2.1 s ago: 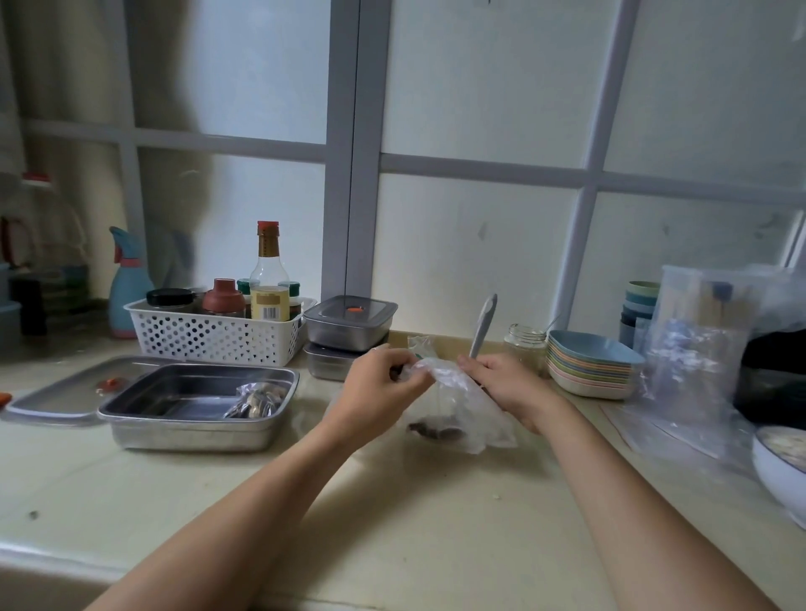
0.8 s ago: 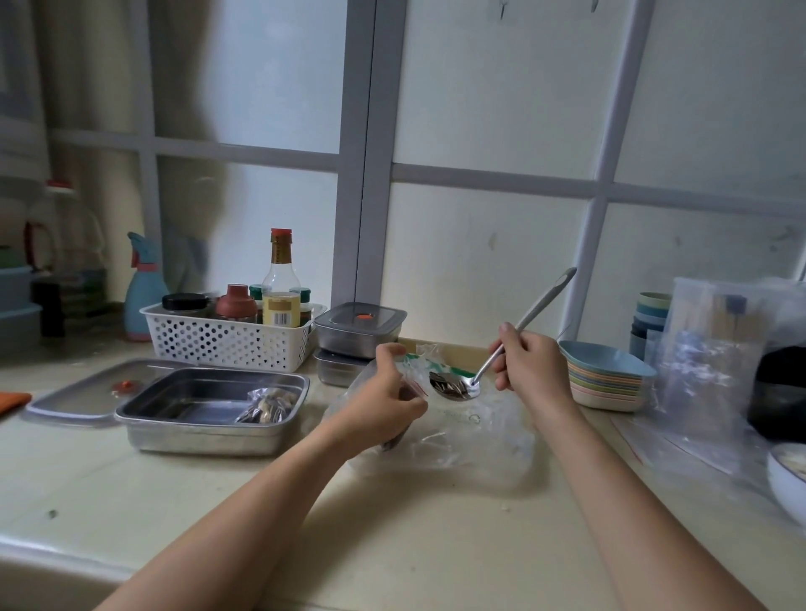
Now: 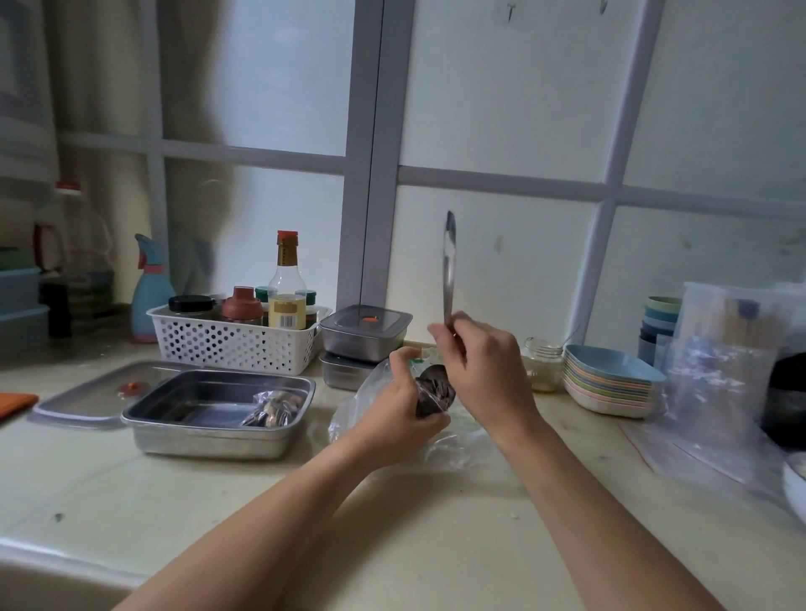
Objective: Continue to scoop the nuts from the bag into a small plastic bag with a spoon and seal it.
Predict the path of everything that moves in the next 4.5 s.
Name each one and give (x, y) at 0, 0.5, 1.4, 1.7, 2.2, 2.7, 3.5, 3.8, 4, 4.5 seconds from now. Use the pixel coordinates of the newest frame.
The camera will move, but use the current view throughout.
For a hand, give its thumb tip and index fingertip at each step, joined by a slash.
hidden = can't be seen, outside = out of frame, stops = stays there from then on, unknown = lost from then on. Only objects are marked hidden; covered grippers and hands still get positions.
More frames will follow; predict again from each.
long metal spoon: (447, 315) (437, 312) (502, 317) (496, 350) (493, 349) (479, 352) (529, 361) (518, 331) (492, 312) (517, 299)
small zip bag of nuts: (426, 406) (423, 403) (422, 393) (433, 433) (420, 416) (414, 408) (406, 397) (419, 397) (414, 396) (406, 397)
large translucent plastic bag: (435, 435) (435, 435) (435, 435) (435, 435) (455, 439) (447, 436) (451, 434) (447, 445) stops
left hand: (442, 411)/(420, 355) (436, 403)/(417, 353) (426, 386)/(448, 384) (469, 476)/(459, 457) (451, 422)/(440, 427) (413, 415)/(401, 427) (414, 400)/(406, 365) (445, 406)/(415, 349) (445, 401)/(408, 350) (426, 387)/(398, 348)
right hand: (436, 324)/(451, 343) (433, 321)/(446, 334) (491, 316)/(485, 339) (488, 349)/(485, 372) (485, 349)/(484, 369) (470, 351)/(483, 378) (528, 354)/(512, 373) (515, 323)/(501, 349) (478, 313)/(473, 338) (493, 304)/(481, 315)

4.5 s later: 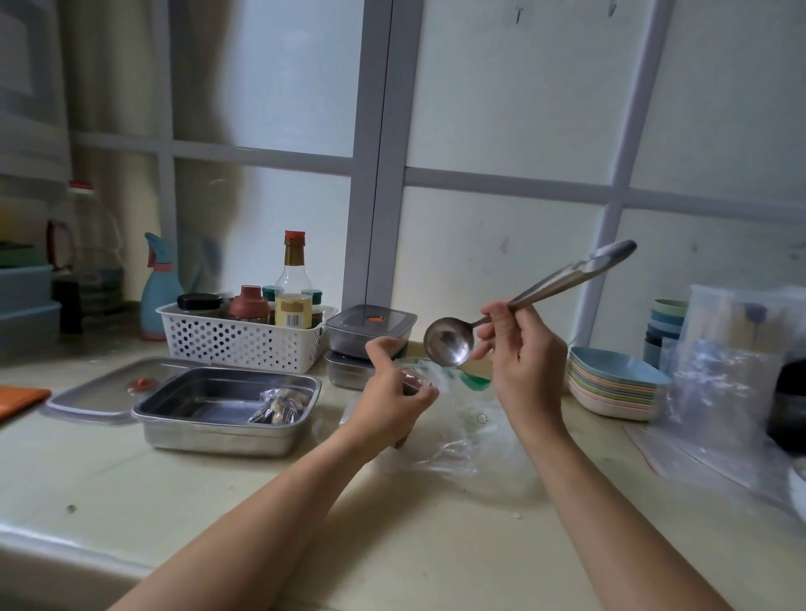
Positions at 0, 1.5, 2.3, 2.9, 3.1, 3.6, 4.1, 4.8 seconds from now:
long metal spoon: (523, 301) (465, 422) stops
small zip bag of nuts: (411, 397) (417, 400) (423, 397) (423, 397) (419, 398) (428, 397) (426, 398) (420, 401)
left hand: (431, 387)/(403, 348) (431, 408)/(414, 357) (429, 373)/(427, 372) (428, 365)/(431, 368) (425, 366)/(428, 369) (430, 363)/(433, 369) (426, 365)/(430, 373) (423, 369)/(427, 376)
right hand: (499, 305)/(487, 316) (429, 377)/(431, 386) (445, 365)/(438, 367) (445, 363)/(443, 370) (441, 364)/(442, 371) (441, 358)/(437, 368) (440, 363)/(436, 368) (433, 368)/(432, 379)

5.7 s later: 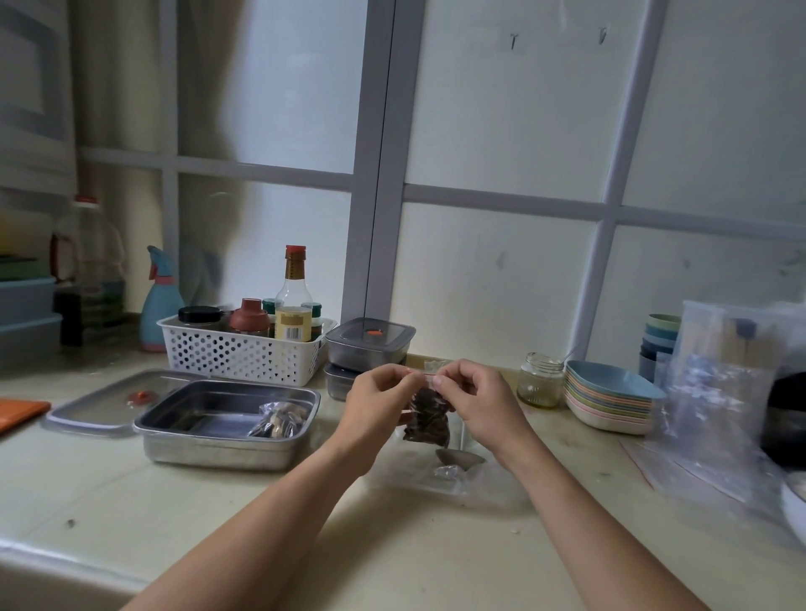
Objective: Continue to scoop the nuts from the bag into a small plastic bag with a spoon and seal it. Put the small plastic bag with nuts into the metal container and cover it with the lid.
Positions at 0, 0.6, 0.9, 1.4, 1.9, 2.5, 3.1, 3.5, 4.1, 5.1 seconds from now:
small zip bag of nuts: (427, 413) (426, 415) (424, 414) (422, 416) (420, 416) (428, 411) (417, 390) (344, 376) (241, 415) (204, 414)
gray lid with orange valve: (121, 402) (121, 402) (121, 402) (121, 402) (121, 402) (121, 402) (121, 402) (121, 402) (121, 402) (144, 383)
left hand: (423, 376)/(425, 386) (424, 377)/(424, 387) (427, 380)/(424, 388) (431, 381)/(427, 388) (427, 383)/(429, 390) (444, 401)/(416, 371) (418, 406)/(411, 376) (348, 355)/(344, 369) (232, 395)/(225, 398) (122, 399)/(114, 398)
right hand: (434, 377)/(434, 387) (429, 381)/(434, 392) (430, 382)/(432, 390) (428, 380)/(431, 390) (431, 384)/(437, 395) (450, 381)/(448, 386) (424, 408)/(419, 377) (344, 393)/(354, 356) (294, 383)/(293, 388) (301, 383)/(291, 393)

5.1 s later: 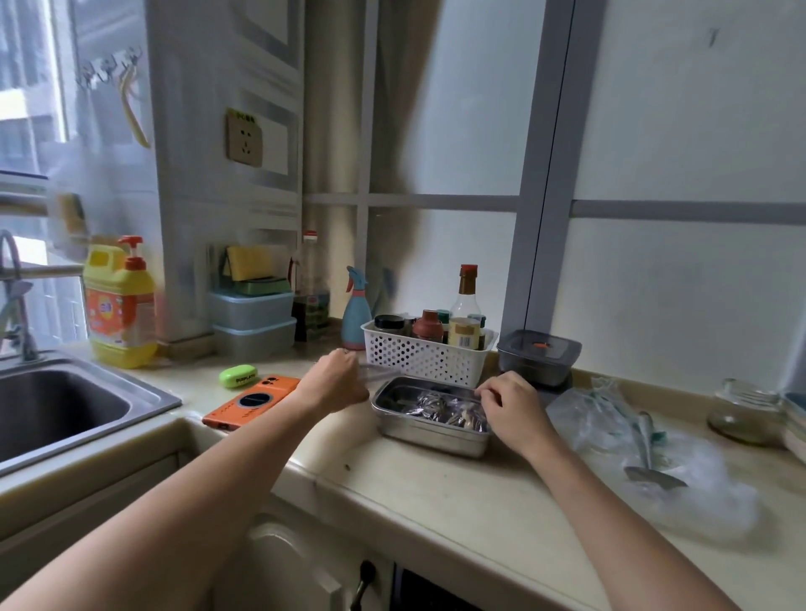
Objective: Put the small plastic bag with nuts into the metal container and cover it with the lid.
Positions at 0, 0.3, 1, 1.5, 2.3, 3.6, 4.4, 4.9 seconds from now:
rectangular metal container: (435, 416) (435, 416) (435, 416) (435, 416) (435, 416) (443, 428) (490, 369) (547, 330)
gray lid with orange valve: (365, 375) (345, 331) (435, 396) (437, 403) (438, 407) (443, 406) (479, 351) (545, 323)
left hand: (353, 386)/(349, 385) (329, 327)/(324, 323) (401, 365)/(409, 365) (414, 371)/(413, 379) (441, 380)/(423, 383) (466, 390)/(423, 362) (395, 304)/(405, 324) (496, 385)/(502, 376)
right hand: (486, 388)/(476, 396) (489, 393)/(478, 398) (487, 385)/(497, 382) (505, 395)/(502, 390) (471, 387)/(488, 404) (474, 391)/(501, 385) (548, 343)/(540, 351) (579, 337)/(582, 336)

